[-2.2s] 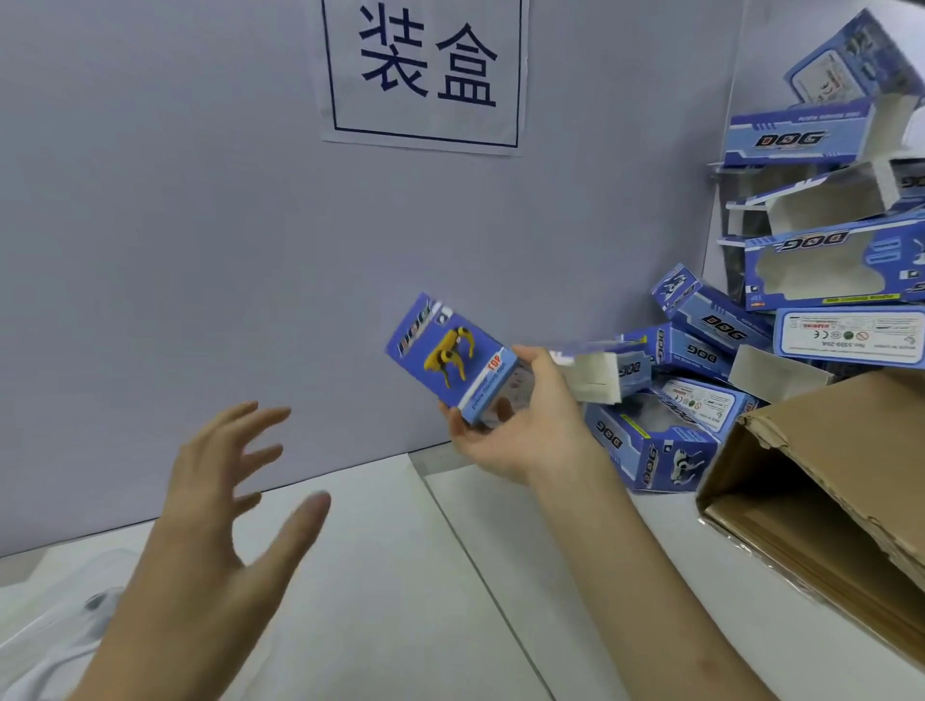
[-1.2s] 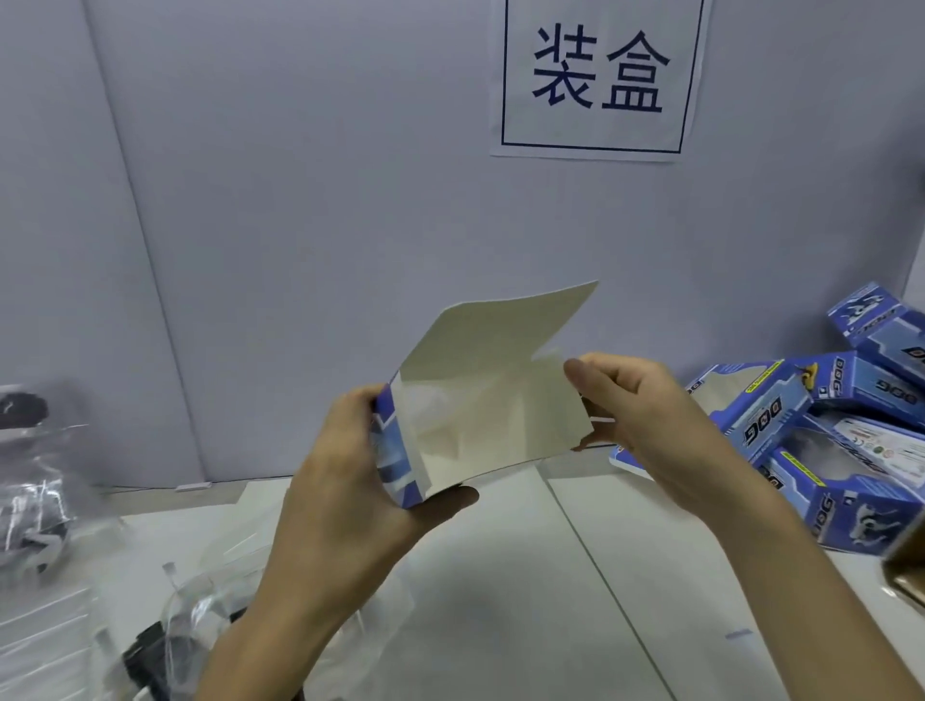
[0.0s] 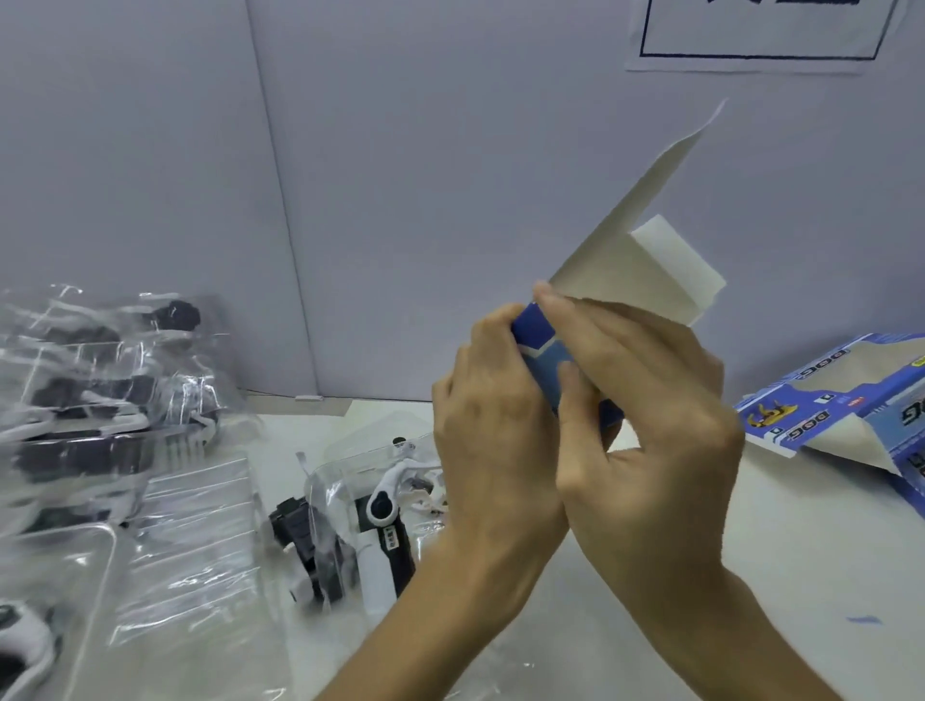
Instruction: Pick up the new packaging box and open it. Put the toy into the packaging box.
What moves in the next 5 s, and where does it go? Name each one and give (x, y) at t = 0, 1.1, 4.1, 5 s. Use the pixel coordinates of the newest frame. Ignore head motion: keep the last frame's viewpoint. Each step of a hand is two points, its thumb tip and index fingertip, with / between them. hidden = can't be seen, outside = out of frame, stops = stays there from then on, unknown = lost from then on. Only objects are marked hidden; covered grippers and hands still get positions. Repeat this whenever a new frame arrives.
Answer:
blue DOG packaging box: (578, 354) (364, 240) (421, 321) (443, 355)
toy robot dog in clear tray: (387, 538) (491, 653) (633, 463) (658, 358)
left hand: (575, 366)/(540, 331) (414, 251)/(305, 223) (457, 344)/(383, 277) (504, 401)/(459, 312)
right hand: (582, 358)/(548, 296) (550, 586)/(535, 541) (643, 505)/(630, 462) (745, 404)/(658, 352)

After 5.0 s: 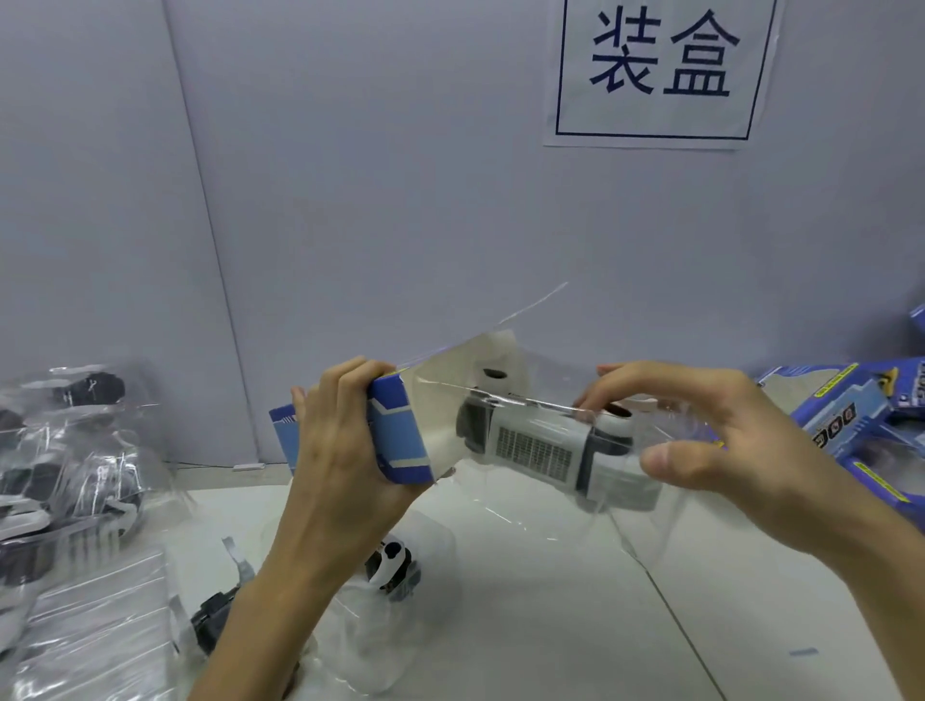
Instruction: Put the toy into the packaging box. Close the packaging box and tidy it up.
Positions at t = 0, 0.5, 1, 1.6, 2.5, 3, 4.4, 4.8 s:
blue DOG packaging box: (383, 422) (400, 432) (424, 437) (464, 421) (607, 604) (614, 636) (598, 632) (602, 628)
toy robot dog in clear tray: (556, 448) (578, 461) (604, 429) (624, 379) (734, 416) (678, 455) (586, 527) (617, 523)
left hand: (448, 464)/(397, 379) (447, 478)/(414, 377) (480, 487)/(434, 387) (523, 501)/(470, 363) (620, 556)/(584, 455) (618, 571)/(514, 390) (507, 507)/(538, 489) (512, 501)/(518, 463)
right hand: (657, 467)/(582, 415) (666, 455)/(592, 420) (655, 360)/(623, 370) (709, 429)/(667, 269) (721, 434)/(727, 259) (680, 454)/(643, 298) (582, 480)/(532, 476) (628, 445)/(598, 444)

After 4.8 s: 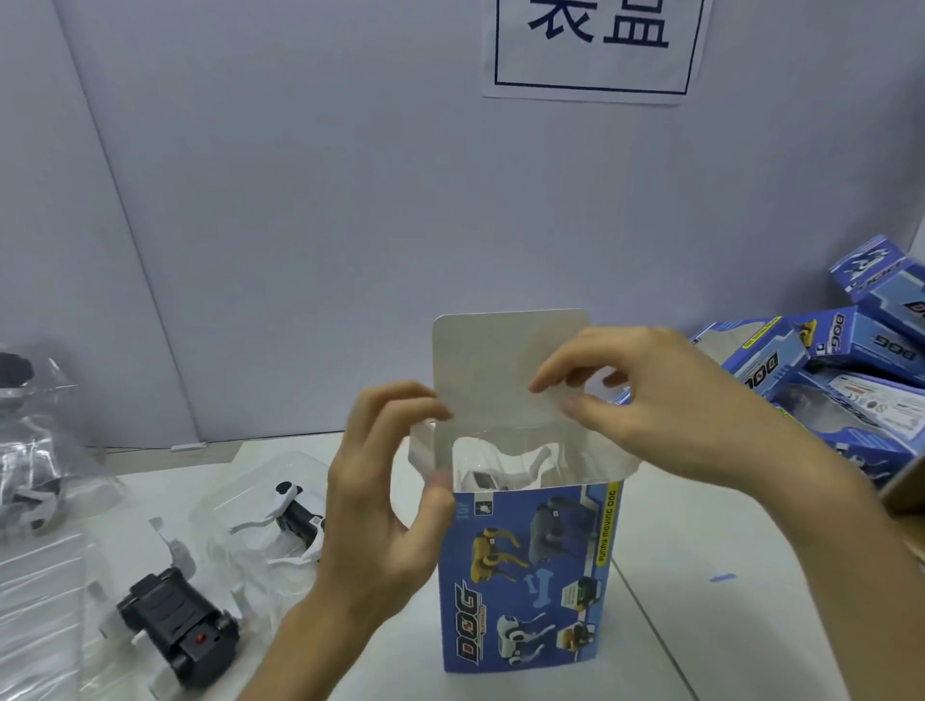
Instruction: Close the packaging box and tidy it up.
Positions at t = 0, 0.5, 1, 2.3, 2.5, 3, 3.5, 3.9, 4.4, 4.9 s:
blue DOG packaging box: (528, 571) (528, 571) (528, 571) (509, 587) (509, 586) (508, 586) (512, 584) (580, 589) (601, 588) (562, 559)
toy robot dog in clear tray: (509, 465) (509, 465) (509, 465) (509, 465) (509, 465) (509, 465) (509, 465) (574, 487) (601, 499) hidden
left hand: (441, 457)/(448, 420) (503, 493)/(499, 489) (503, 495)/(501, 492) (583, 531)/(598, 473) (573, 529)/(590, 487) (582, 550)/(613, 495) (581, 550)/(616, 492) (629, 544)/(653, 509) (645, 560)/(659, 527) (572, 489)/(579, 470)
right hand: (557, 396)/(527, 396) (574, 441)/(538, 434) (578, 448)/(544, 407) (528, 451)/(494, 410) (571, 360)/(530, 312) (555, 316)/(522, 357) (535, 353)/(515, 355) (540, 364)/(564, 375) (502, 395)/(497, 402) (523, 425)/(469, 411)

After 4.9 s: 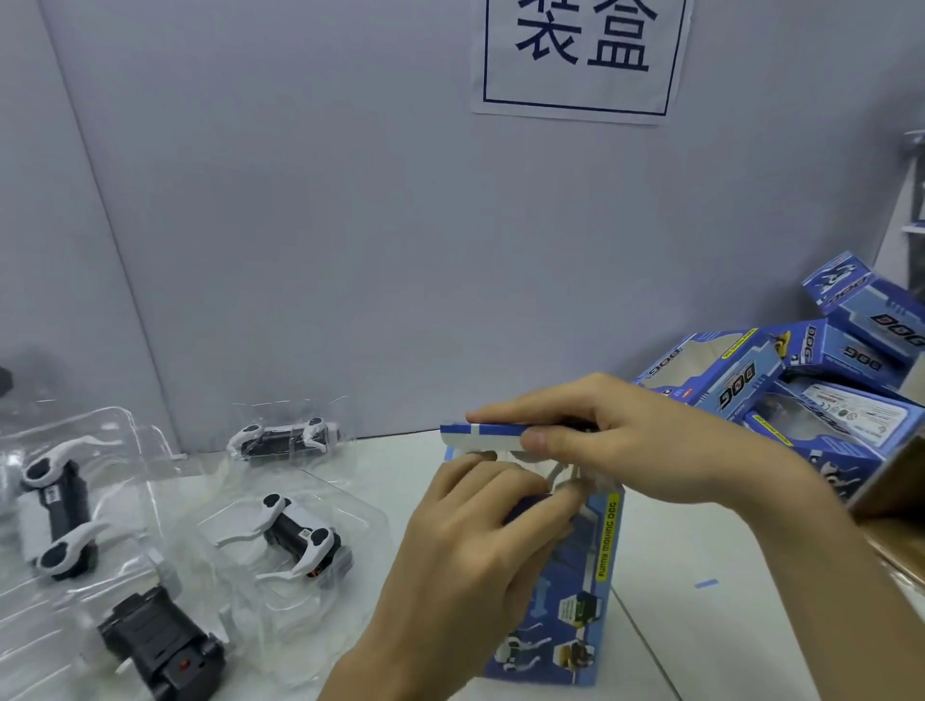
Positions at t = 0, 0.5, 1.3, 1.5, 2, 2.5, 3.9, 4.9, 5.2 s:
blue DOG packaging box: (552, 567) (535, 567) (535, 544) (532, 535) (505, 518) (508, 516) (487, 516) (475, 500) (499, 455)
left hand: (562, 498)/(568, 479) (563, 536)/(560, 530) (524, 493)/(503, 457) (515, 486)/(513, 453) (509, 489)/(529, 469) (486, 478)/(508, 460) (455, 480)/(457, 434) (478, 479)/(414, 401) (512, 524)/(492, 417)
right hand: (514, 435)/(461, 421) (507, 474)/(452, 458) (562, 448)/(522, 386) (566, 431)/(531, 388) (540, 401)/(515, 377) (565, 431)/(544, 400) (545, 452)/(521, 421) (527, 411)/(518, 413) (571, 367)/(521, 420)

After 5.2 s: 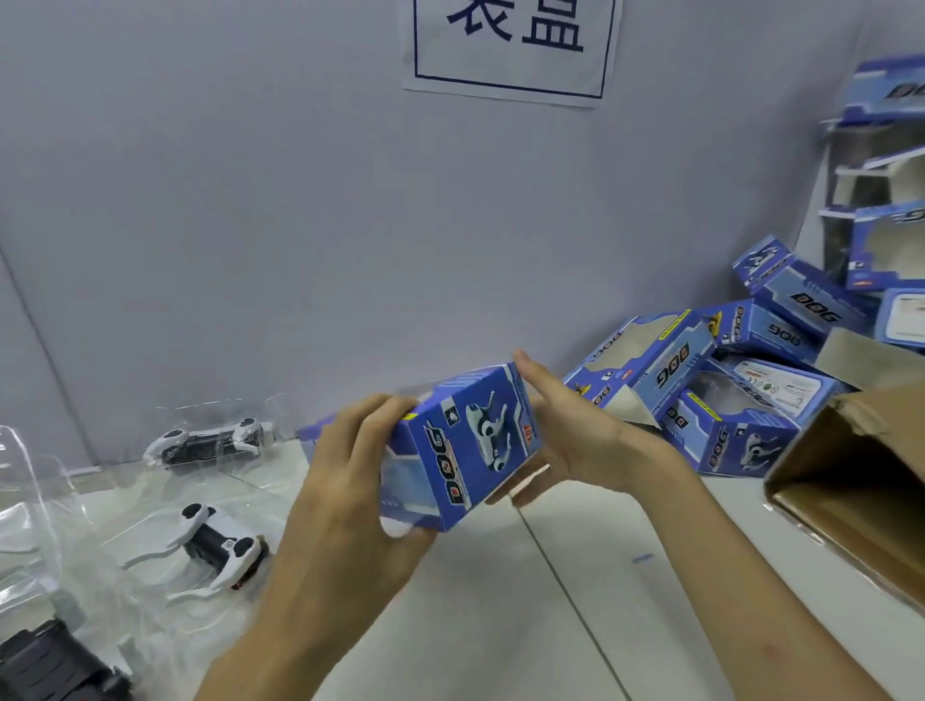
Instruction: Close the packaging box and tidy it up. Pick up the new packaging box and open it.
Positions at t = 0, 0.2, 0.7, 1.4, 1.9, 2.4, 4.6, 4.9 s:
blue DOG packaging box: (434, 448) (431, 428) outside hidden hidden hidden hidden hidden
toy robot dog in clear tray: hidden (418, 396) outside hidden hidden hidden hidden hidden
blue DOG packaging box: (646, 366) (646, 366) (646, 366) (637, 369) (458, 380) (280, 344) hidden (248, 356)
toy robot dog in clear tray: hidden hidden hidden hidden hidden outside hidden (463, 357)
left hand: (448, 518)/(420, 409) (433, 533)/(446, 415) (446, 519)/(440, 415) (441, 524)/(446, 432) (471, 532)/(360, 369) (309, 387)/(237, 356) unknown
right hand: (507, 353)/(460, 410) (511, 372)/(478, 402) (894, 327)/(901, 350) (671, 403)/(660, 402) (568, 315)/(557, 310) (469, 374)/(444, 359) unknown

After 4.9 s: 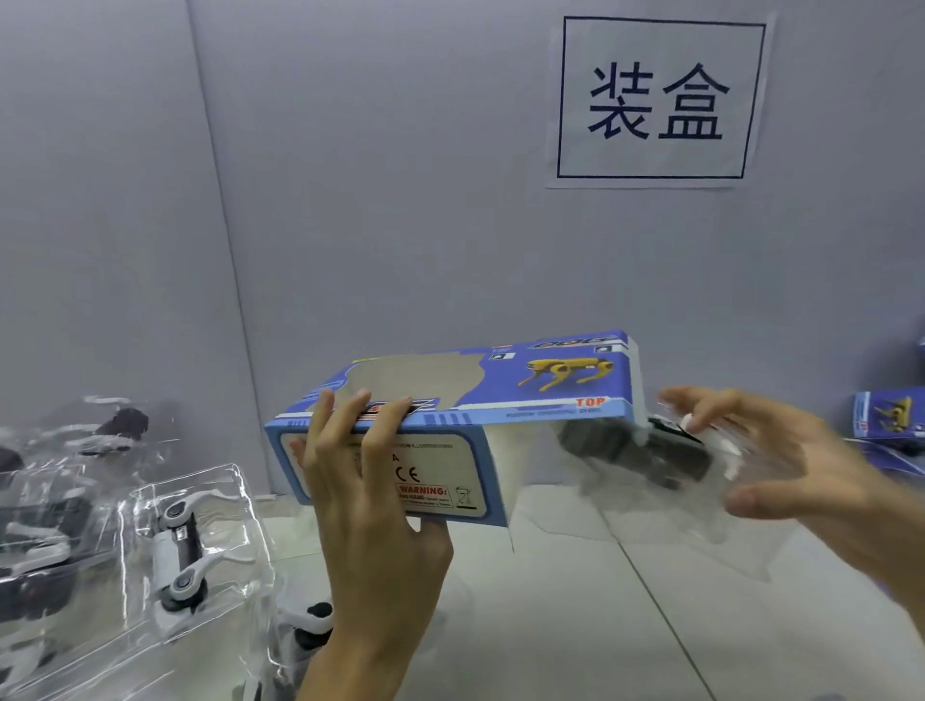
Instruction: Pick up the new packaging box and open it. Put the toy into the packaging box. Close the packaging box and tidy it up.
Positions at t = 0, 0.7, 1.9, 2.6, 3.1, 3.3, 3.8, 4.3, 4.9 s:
blue DOG packaging box: (434, 426) (438, 443) (630, 665) (638, 684) (649, 683) (651, 661) stops
toy robot dog in clear tray: (650, 455) (578, 418) (602, 555) (607, 577) (637, 564) stops
left hand: (416, 494)/(400, 396) (436, 505)/(408, 403) (598, 691)/(560, 600) (567, 562)/(597, 538) (658, 567)/(655, 539) (726, 630)/(676, 614) (741, 698)/(652, 613) (734, 698)/(657, 595) (751, 700)/(672, 597)
right hand: (719, 585)/(663, 462) (758, 381)/(720, 332) (609, 443)/(605, 475) (579, 535)/(619, 569) (698, 453)/(718, 478) (692, 517)/(746, 537) (679, 500)/(674, 525) (659, 543)/(725, 527) (663, 538)/(705, 518)

